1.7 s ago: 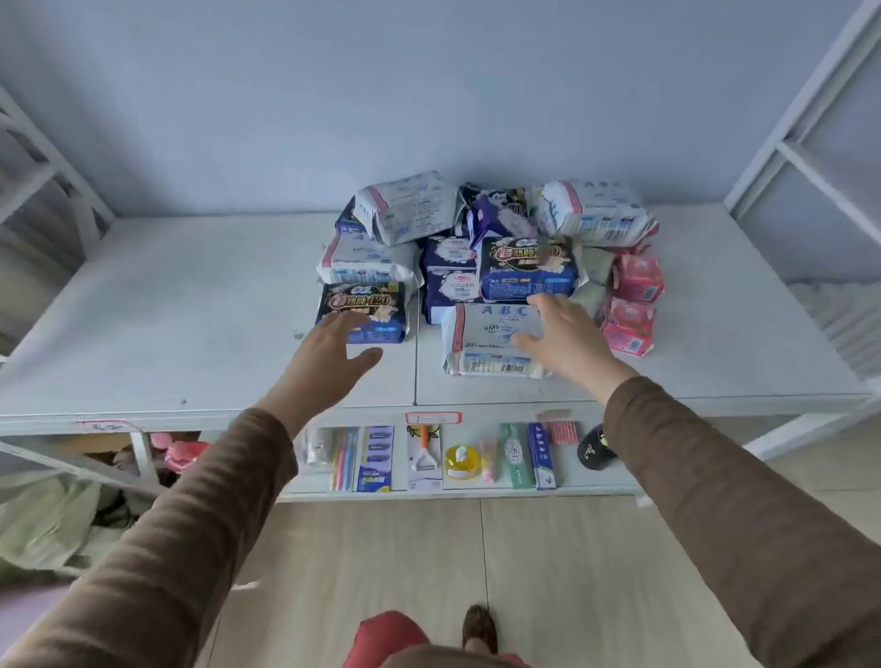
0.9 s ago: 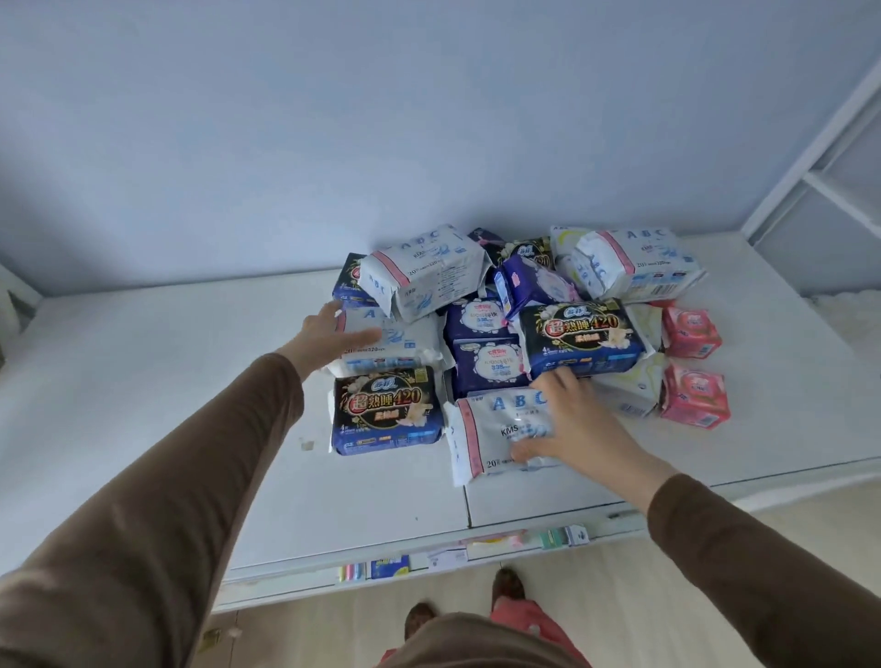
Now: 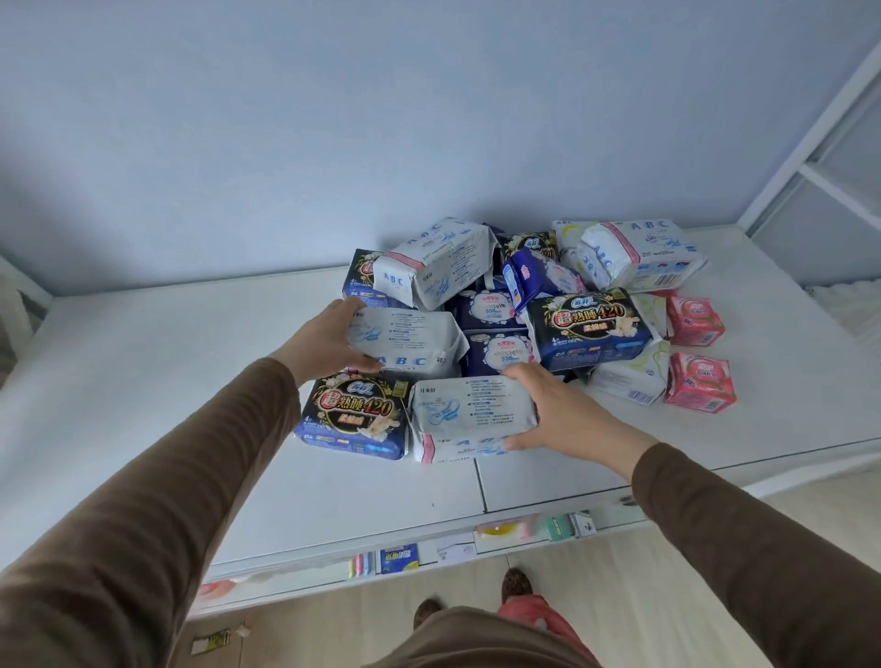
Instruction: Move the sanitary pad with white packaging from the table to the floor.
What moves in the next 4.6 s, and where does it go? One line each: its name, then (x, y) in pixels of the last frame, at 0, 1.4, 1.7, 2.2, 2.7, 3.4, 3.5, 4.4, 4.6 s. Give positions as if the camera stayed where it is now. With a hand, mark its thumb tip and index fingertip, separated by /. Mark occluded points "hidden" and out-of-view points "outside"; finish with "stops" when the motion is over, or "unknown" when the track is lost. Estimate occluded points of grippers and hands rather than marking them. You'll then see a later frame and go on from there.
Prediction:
white ABC sanitary pad pack: (403, 340) outside outside outside (328, 614) stops
white ABC sanitary pad pack: (472, 417) outside outside outside outside (318, 657) stops
left hand: (379, 371)/(368, 317) outside outside outside/(268, 662) (309, 637)/(304, 599) outside outside outside outside
right hand: (501, 449)/(501, 375) outside outside outside outside/(345, 661) outside/(339, 632) outside/(341, 634) outside outside

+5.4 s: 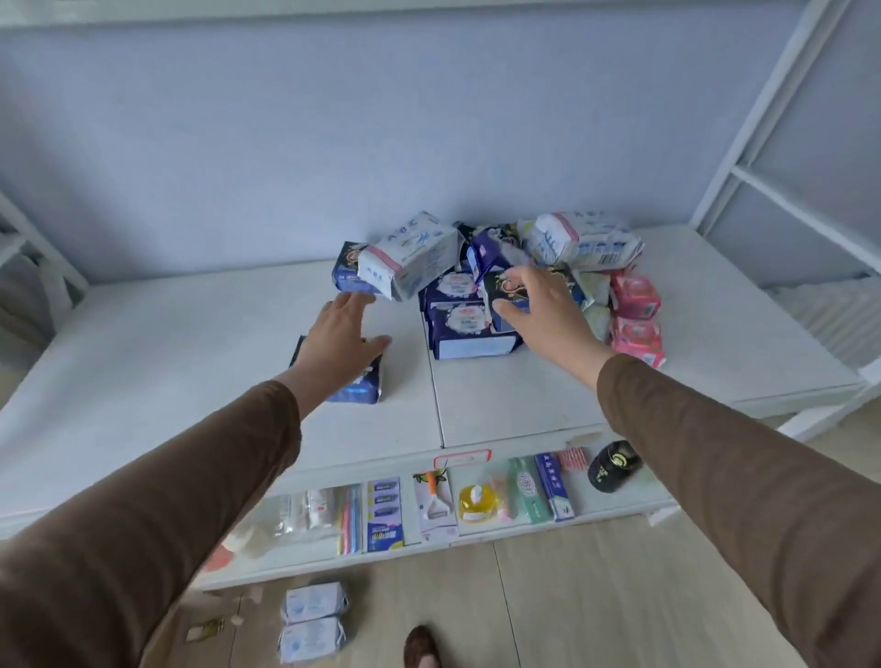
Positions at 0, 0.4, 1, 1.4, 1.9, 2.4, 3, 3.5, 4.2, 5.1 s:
white ABC sanitary pad pack: (409, 255) (410, 255) (410, 260) (412, 254) (410, 248) (316, 325) (224, 646) outside outside outside
white ABC sanitary pad pack: (588, 240) (584, 232) (584, 244) (583, 243) (599, 215) (494, 357) outside outside outside outside
left hand: (386, 337)/(371, 298) (393, 264)/(363, 245) (406, 242)/(398, 267) (413, 246)/(394, 256) (399, 248)/(368, 243) (284, 352)/(255, 317) outside/(165, 629) outside outside/(288, 665) outside
right hand: (499, 299)/(508, 277) (558, 220)/(566, 212) (589, 222)/(587, 245) (596, 229)/(592, 244) (605, 221)/(641, 199) (509, 391)/(531, 332) outside outside outside outside

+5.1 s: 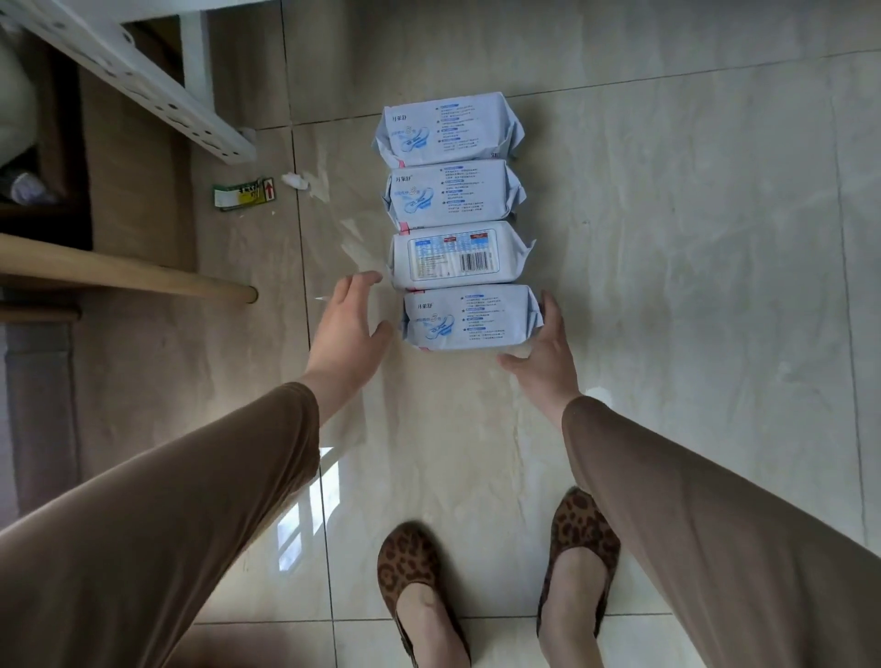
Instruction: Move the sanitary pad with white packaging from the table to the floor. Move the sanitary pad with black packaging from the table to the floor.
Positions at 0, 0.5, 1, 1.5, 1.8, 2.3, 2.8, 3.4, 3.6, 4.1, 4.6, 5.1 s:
left hand: (383, 323)/(379, 277) (439, 276)/(420, 123) unknown
right hand: (502, 356)/(541, 294) (876, 276)/outside unknown

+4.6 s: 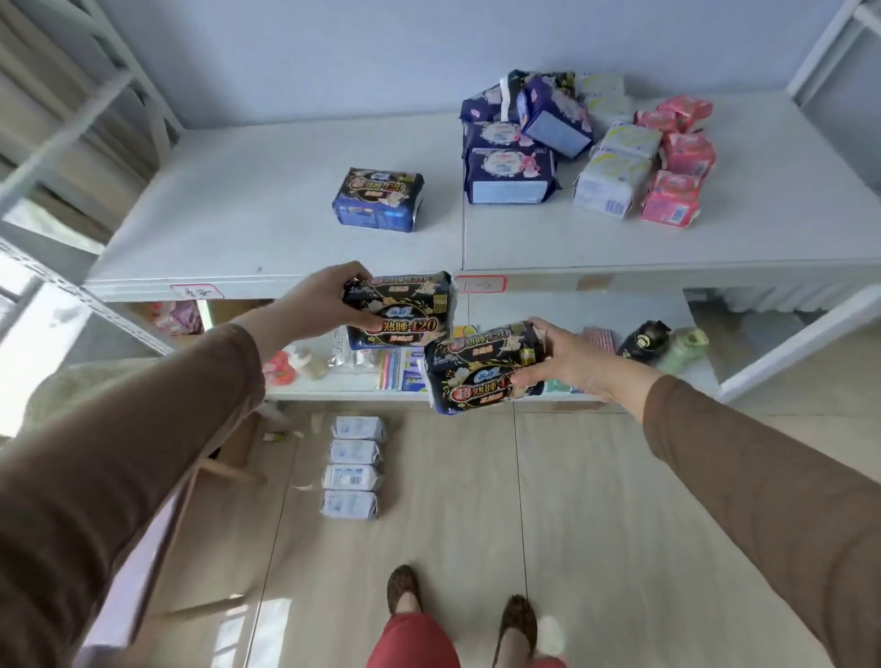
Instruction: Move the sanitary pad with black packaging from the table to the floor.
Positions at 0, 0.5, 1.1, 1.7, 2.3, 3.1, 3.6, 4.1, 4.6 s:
black sanitary pad pack: (398, 310) (354, 410) (395, 448) (413, 427) stops
black sanitary pad pack: (485, 368) (401, 466) (406, 479) (413, 457) (408, 446) stops
left hand: (381, 329)/(374, 293) (340, 427)/(336, 401) (381, 455)/(382, 440) (399, 433)/(401, 417) (384, 434)/(393, 418) (366, 436)/(373, 415) (376, 324)/(380, 296) (435, 226)/(429, 201) (367, 211)/(375, 169)
right hand: (515, 388)/(509, 344) (421, 485)/(430, 445) (418, 494)/(426, 477) (424, 470)/(432, 457) (420, 458)/(426, 442) (417, 448)/(426, 428) (445, 320)/(459, 292) (523, 214)/(531, 189) (551, 114)/(554, 111)

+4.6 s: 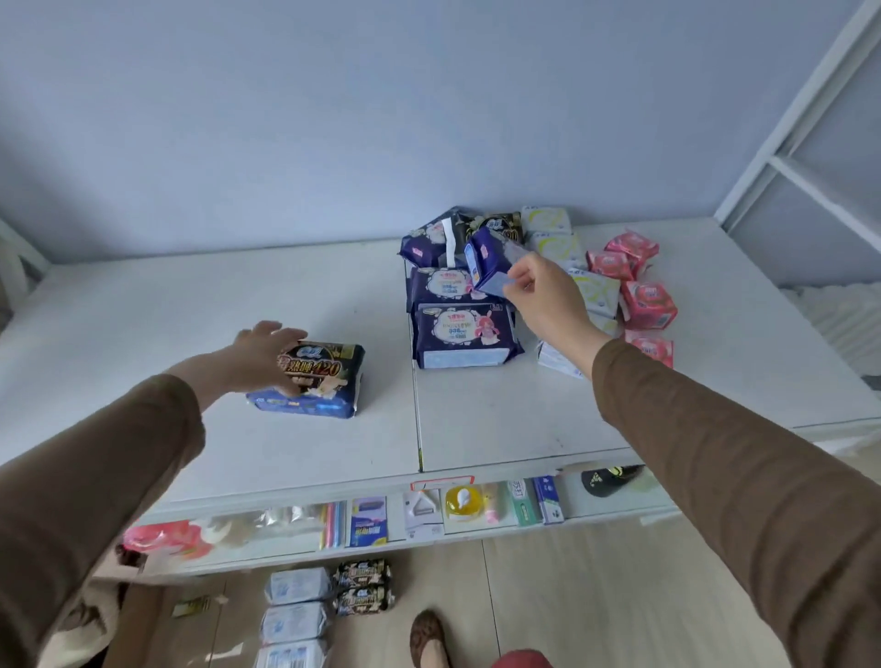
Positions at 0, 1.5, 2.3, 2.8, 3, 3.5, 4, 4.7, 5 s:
black sanitary pad pack: (311, 377) (364, 322) (345, 549) outside outside (360, 663) (364, 629) stops
black sanitary pad pack: (493, 226) (474, 202) (516, 503) outside outside outside outside (360, 659) (361, 662)
left hand: (293, 397)/(301, 335) (351, 335)/(336, 315) (327, 567)/(307, 526) outside outside outside/(344, 647) (345, 643)/(347, 613) outside/(330, 645) outside/(320, 663)
right hand: (509, 285)/(512, 280) (491, 197)/(506, 175) (542, 519)/(535, 477) outside outside outside outside outside/(391, 642) outside

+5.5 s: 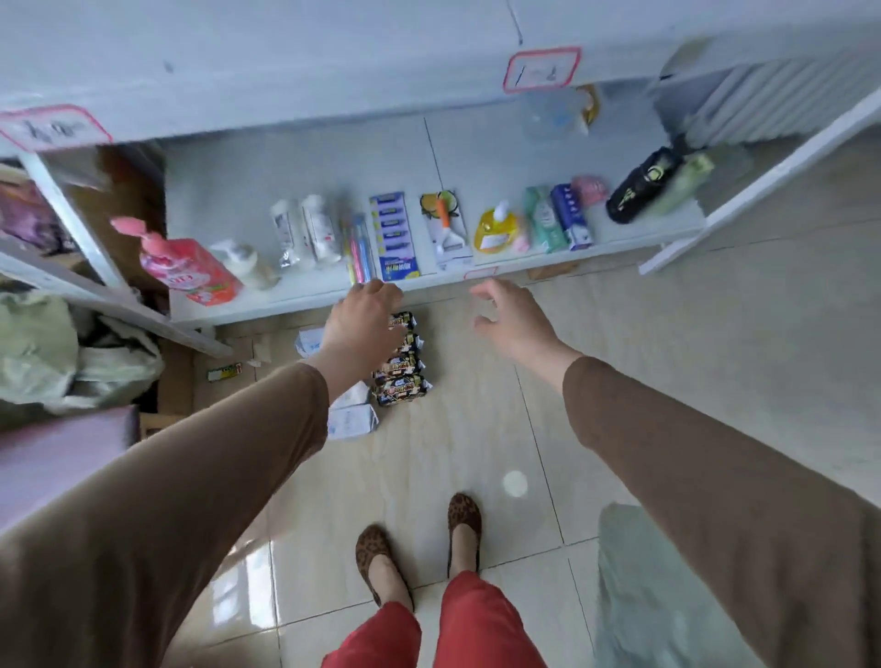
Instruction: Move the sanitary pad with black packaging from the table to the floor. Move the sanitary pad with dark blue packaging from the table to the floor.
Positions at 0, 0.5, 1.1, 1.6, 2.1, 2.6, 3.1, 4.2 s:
dark blue sanitary pad pack: outside outside outside outside outside outside outside (460, 324)
dark blue sanitary pad pack: outside outside outside outside outside outside outside (566, 324)
left hand: (401, 325)/(399, 293) (576, 94)/(565, 44) outside outside outside outside outside (453, 341)/(435, 319)
right hand: (479, 321)/(476, 294) (710, 97)/(701, 59) outside outside outside outside outside (584, 340)/(582, 308)

